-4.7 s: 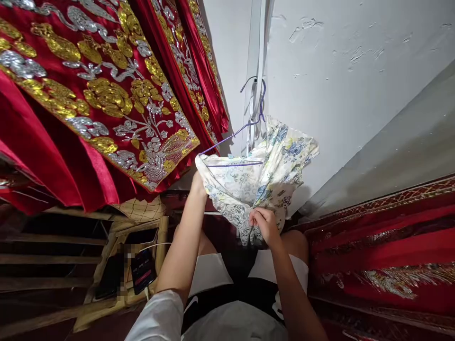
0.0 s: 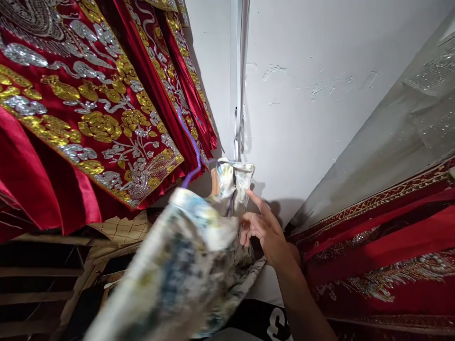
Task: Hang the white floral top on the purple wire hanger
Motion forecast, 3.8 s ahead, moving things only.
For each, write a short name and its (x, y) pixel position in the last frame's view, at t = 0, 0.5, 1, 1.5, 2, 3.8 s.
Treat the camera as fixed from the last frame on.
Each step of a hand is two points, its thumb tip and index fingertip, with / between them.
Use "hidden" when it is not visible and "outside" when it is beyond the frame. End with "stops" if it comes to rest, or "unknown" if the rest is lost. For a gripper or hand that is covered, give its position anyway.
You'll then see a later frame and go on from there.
white floral top: (192, 260) (212, 204) (224, 204) (226, 199) (230, 198) (238, 253)
right hand: (251, 216)/(246, 190) (263, 225)/(255, 230) (235, 232)/(238, 241) (234, 232)/(237, 244) (242, 184)/(241, 192) (240, 220)/(239, 226)

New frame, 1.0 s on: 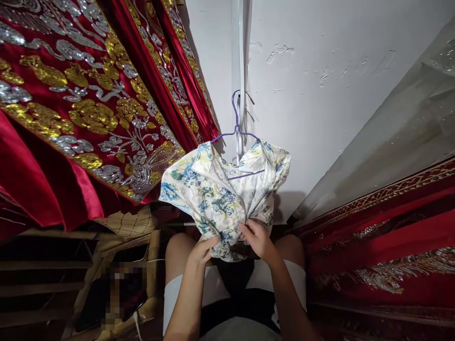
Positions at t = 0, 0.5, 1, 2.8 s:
white floral top: (227, 197) (229, 192) (234, 191) (243, 246)
left hand: (221, 234)/(223, 226) (218, 226)/(210, 219) (239, 232)/(240, 237) (250, 230)/(254, 220)
right hand: (239, 225)/(242, 233) (238, 225)/(241, 237) (246, 176)/(245, 185) (244, 213)/(244, 219)

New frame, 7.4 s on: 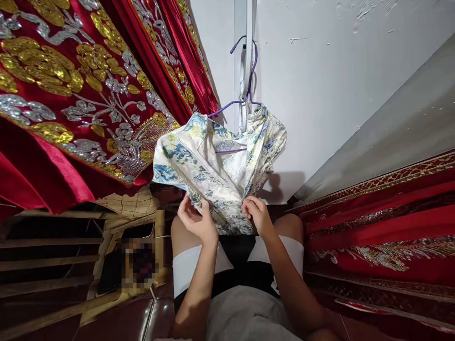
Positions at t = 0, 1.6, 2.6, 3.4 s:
white floral top: (222, 172) (240, 163) (263, 195) (246, 186)
left hand: (206, 201)/(190, 198) (177, 156)/(181, 166) (250, 181)/(254, 163) (208, 188)/(205, 180)
right hand: (243, 199)/(245, 210) (250, 180)/(256, 191) (247, 175)/(243, 182) (288, 157)/(280, 155)

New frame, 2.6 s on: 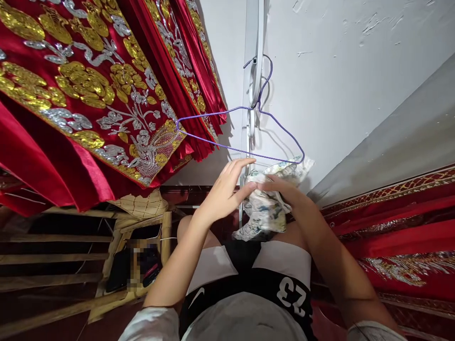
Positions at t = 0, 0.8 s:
white floral top: (270, 201) (253, 191)
left hand: (258, 187)/(262, 169) (216, 192)/(213, 185)
right hand: (256, 181)/(250, 187) (295, 164)/(286, 162)

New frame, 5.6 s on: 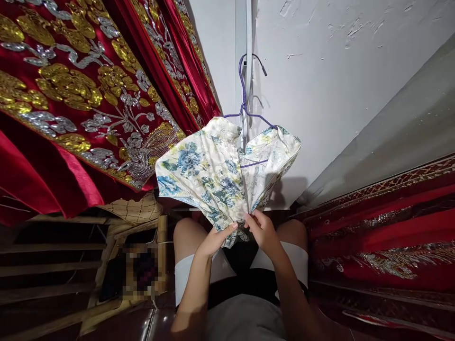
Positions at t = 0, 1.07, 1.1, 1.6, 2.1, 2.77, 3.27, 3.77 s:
white floral top: (227, 180) (244, 175) (244, 175) (245, 179) (241, 174) (260, 220) (242, 192) (245, 189)
right hand: (244, 215)/(247, 226) (253, 132)/(250, 144) (253, 131)/(250, 143) (247, 142)/(246, 157) (252, 191)/(251, 203) unknown

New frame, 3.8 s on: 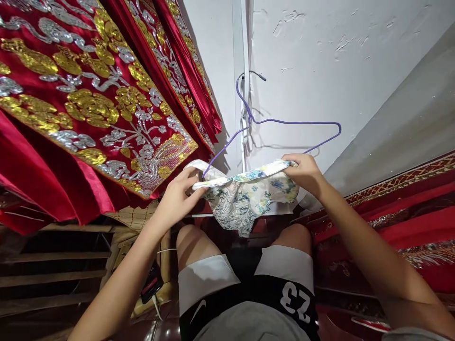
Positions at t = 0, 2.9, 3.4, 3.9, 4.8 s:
white floral top: (247, 194) (189, 249) (235, 186) (233, 189) (244, 177)
purple wire hanger: (259, 137) (181, 206) (261, 139) (246, 138) (246, 138)
right hand: (283, 169)/(280, 172) (243, 200)/(234, 166) (291, 173)/(296, 155) (275, 186)/(277, 160) (250, 223)/(250, 233)

